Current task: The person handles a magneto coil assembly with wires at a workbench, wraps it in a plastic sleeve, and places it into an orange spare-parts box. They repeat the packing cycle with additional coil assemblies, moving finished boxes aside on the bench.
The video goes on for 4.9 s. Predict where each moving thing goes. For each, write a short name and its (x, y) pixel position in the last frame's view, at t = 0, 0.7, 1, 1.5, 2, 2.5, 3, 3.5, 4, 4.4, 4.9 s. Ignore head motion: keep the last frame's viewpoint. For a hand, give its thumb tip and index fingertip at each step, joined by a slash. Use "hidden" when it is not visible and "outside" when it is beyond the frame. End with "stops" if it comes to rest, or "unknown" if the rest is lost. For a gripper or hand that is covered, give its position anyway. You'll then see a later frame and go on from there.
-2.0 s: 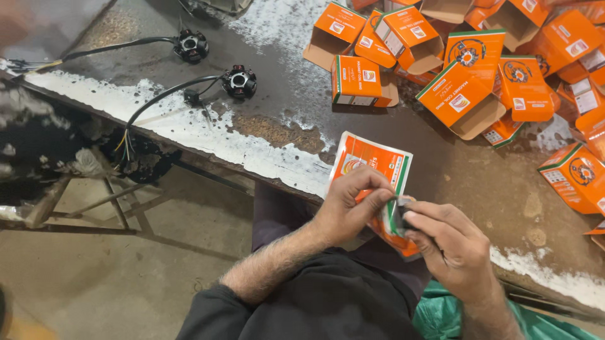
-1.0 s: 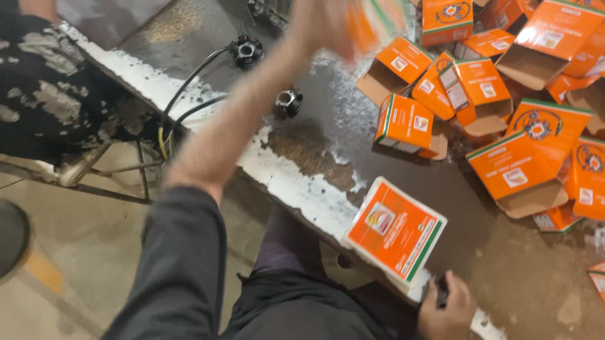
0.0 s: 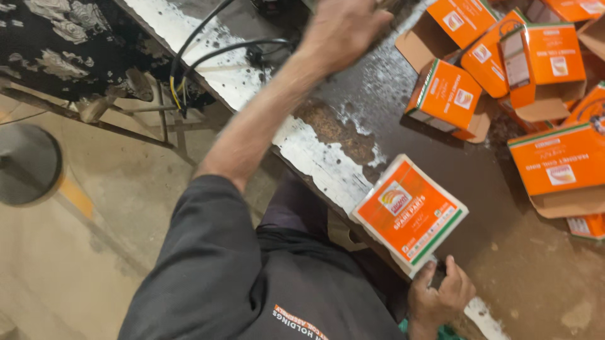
magneto coil with cable: (313, 86) (315, 135) (324, 145) (329, 145) (350, 206) (354, 187) (352, 160) (367, 209) (365, 194) (373, 206) (383, 220)
left hand: (372, 8)/(358, 11) (301, 183)/(303, 172) (304, 204)/(306, 182) (307, 181)/(310, 161) (323, 200)/(351, 193) (334, 199)/(349, 171) (322, 167)/(340, 144) (366, 208)/(374, 190) (366, 201)/(356, 165) (385, 247)/(419, 200) (396, 241)/(415, 177)
right hand: (431, 262)/(450, 258) (387, 223)/(398, 196) (361, 135)/(368, 107) (338, 156)/(356, 136) (365, 214)/(395, 210) (362, 207)/(364, 205) (346, 221)/(343, 189) (417, 235)/(427, 233) (369, 233)/(394, 197) (387, 244)/(394, 226) (414, 234)/(433, 186)

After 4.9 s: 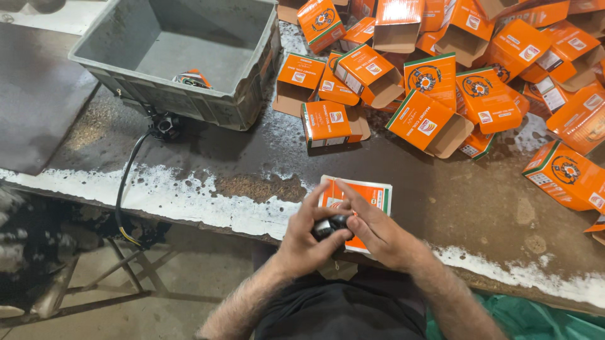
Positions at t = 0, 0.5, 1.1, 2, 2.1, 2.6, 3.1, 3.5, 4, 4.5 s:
magneto coil with cable: (332, 227) (338, 197) (353, 203) (424, 230) (422, 228) (423, 226) (425, 226) (399, 224) (400, 231) (395, 223)
orange spare-parts pouch: (359, 203) (359, 203) (358, 208) (355, 216) (355, 215) (340, 204) (350, 214) (356, 215) stops
left hand: (346, 234)/(324, 182) (331, 189)/(296, 160) (338, 189)/(325, 163) (383, 258)/(382, 234) (376, 246)/(378, 233) (332, 215)/(336, 220) (363, 221)/(361, 230) (379, 225)/(368, 229) (382, 230)/(372, 232) (388, 234)/(380, 233)
right hand: (350, 220)/(343, 181) (343, 221)/(372, 184) (374, 231)/(382, 183) (443, 214)/(438, 213) (441, 216)/(437, 214) (441, 216)/(437, 212) (446, 214)/(444, 209) (422, 210)/(424, 197) (401, 208)/(405, 182) (396, 206)/(417, 181)

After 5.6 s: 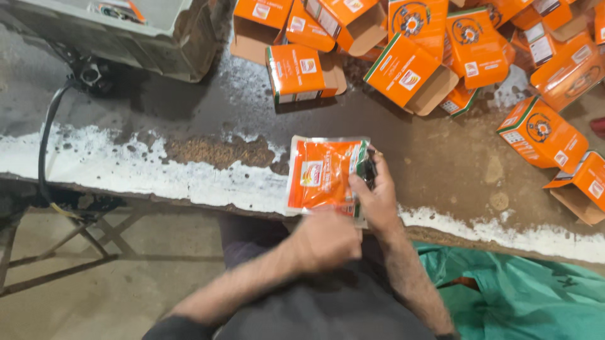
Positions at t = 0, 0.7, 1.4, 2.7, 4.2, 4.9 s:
magneto coil with cable: (367, 170) (369, 200) (344, 206) hidden hidden hidden
magneto coil with cable: (92, 75) (92, 75) (92, 75) hidden (273, 177) (275, 191)
orange spare-parts pouch: (327, 174) (357, 208) (333, 212) hidden hidden hidden
left hand: (342, 238)/(342, 231) (339, 183)/(339, 180) (330, 183)/(333, 185) unknown
right hand: (349, 178)/(361, 150) (364, 217)/(391, 180) (359, 225)/(354, 208) (405, 186)/(418, 170) (254, 174)/(249, 150) (265, 180)/(275, 164)

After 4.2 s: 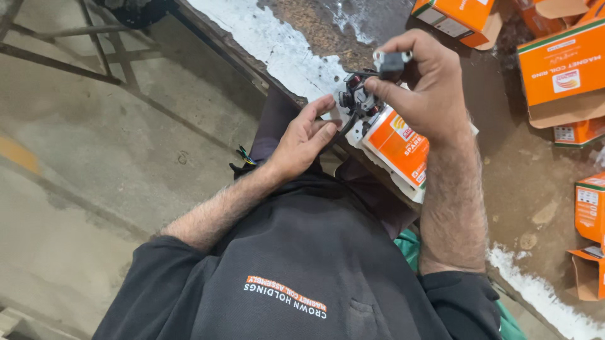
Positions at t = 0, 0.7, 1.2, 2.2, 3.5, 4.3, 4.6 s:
magneto coil with cable: (363, 97) (369, 114) (374, 88) (366, 74) (441, 129) (488, 129) (471, 157)
left hand: (331, 127)/(329, 99) (348, 103)/(365, 96) (347, 97)/(363, 79) (334, 95)/(348, 55) (392, 108)/(394, 93) (404, 168)/(416, 82) (405, 149)/(455, 89)
right hand: (366, 82)/(382, 51) (394, 96)/(425, 87) (375, 111)/(388, 107) (355, 100)/(370, 89) (439, 164)/(449, 164) (430, 151)/(449, 123) (410, 161)/(431, 134)

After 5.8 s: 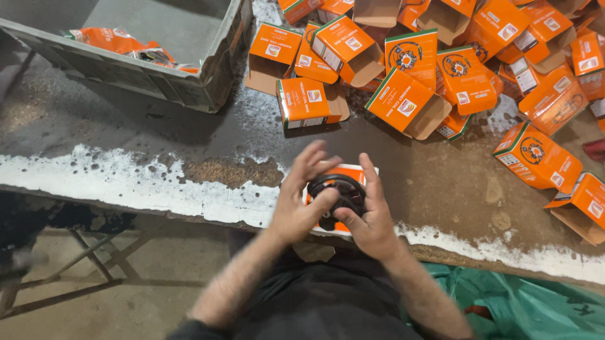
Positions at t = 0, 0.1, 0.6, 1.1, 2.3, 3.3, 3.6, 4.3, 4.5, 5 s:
magneto coil with cable: (337, 197) (336, 202) (334, 186) (416, 199) (388, 201) (370, 210) (366, 202) (358, 195) (356, 193) (371, 196)
orange spare-parts pouch: (342, 189) (342, 189) (341, 192) (340, 195) (309, 190) (329, 193) (328, 193) (327, 197) (330, 193) (337, 198)
left hand: (337, 194)/(318, 146) (339, 195)/(336, 154) (313, 177)/(292, 148) (371, 255)/(372, 218) (299, 190)/(314, 192) (352, 208)/(344, 212) (359, 208)/(348, 209) (354, 173)/(350, 173) (346, 162)/(345, 165) (345, 268)/(350, 243)
right hand: (339, 217)/(364, 158) (334, 223)/(361, 157) (359, 197)/(367, 163) (424, 191)/(431, 178) (397, 194)/(405, 181) (372, 198)/(378, 163) (361, 191)/(373, 151) (357, 185)/(379, 136) (333, 210)/(357, 162) (362, 209)/(381, 182)

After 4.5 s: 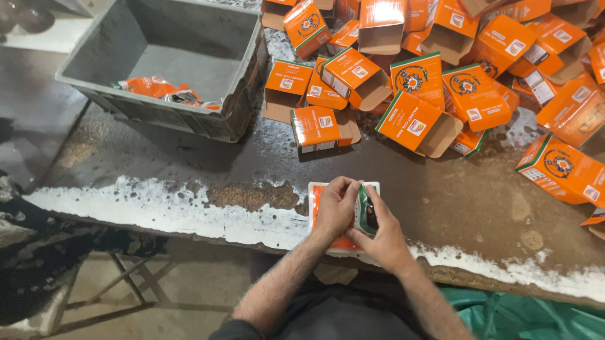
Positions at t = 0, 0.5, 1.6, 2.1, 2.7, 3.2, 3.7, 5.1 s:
magneto coil with cable: (371, 214) (387, 218) (365, 233) hidden hidden hidden hidden hidden
orange spare-parts pouch: (346, 215) (353, 220) (355, 237) (271, 122) hidden hidden hidden hidden
magneto coil with cable: hidden (196, 153) (196, 153) (196, 153) (196, 153) hidden hidden (283, 226)
left hand: (360, 184)/(359, 187) (364, 291)/(368, 266) (330, 215)/(332, 217) (252, 116)/(250, 117) (258, 192)/(255, 192) (291, 218)/(282, 204) unknown
right hand: (349, 232)/(370, 184) (378, 230)/(396, 203) (384, 252)/(383, 239) (480, 214)/(441, 173) (531, 222)/(443, 181) (443, 224)/(418, 204) (418, 230)/(426, 214) (276, 238)/(274, 221)

